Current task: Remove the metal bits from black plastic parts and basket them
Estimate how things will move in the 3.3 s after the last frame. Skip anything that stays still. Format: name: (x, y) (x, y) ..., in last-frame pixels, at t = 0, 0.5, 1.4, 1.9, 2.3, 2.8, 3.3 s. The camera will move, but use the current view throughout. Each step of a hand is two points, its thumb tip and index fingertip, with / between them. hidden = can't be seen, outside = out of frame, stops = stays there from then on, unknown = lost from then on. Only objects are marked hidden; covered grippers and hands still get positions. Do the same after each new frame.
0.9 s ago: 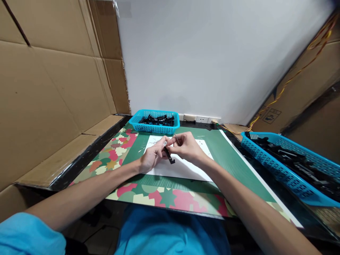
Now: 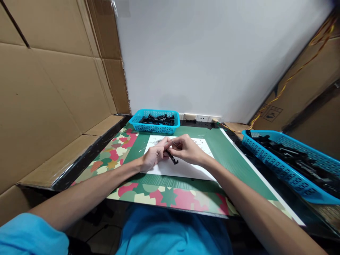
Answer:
long black plastic part: (172, 157) (167, 145) (174, 148) stops
left hand: (163, 157)/(169, 146) (167, 150)/(168, 143) (173, 149)/(173, 148) (175, 152)/(177, 152) (175, 152)/(176, 153) stops
right hand: (169, 150)/(166, 153) (172, 146)/(176, 149) (177, 140)/(177, 145) (173, 134)/(175, 141) (172, 136)/(174, 141) (172, 136)/(173, 143) (174, 137)/(174, 145)

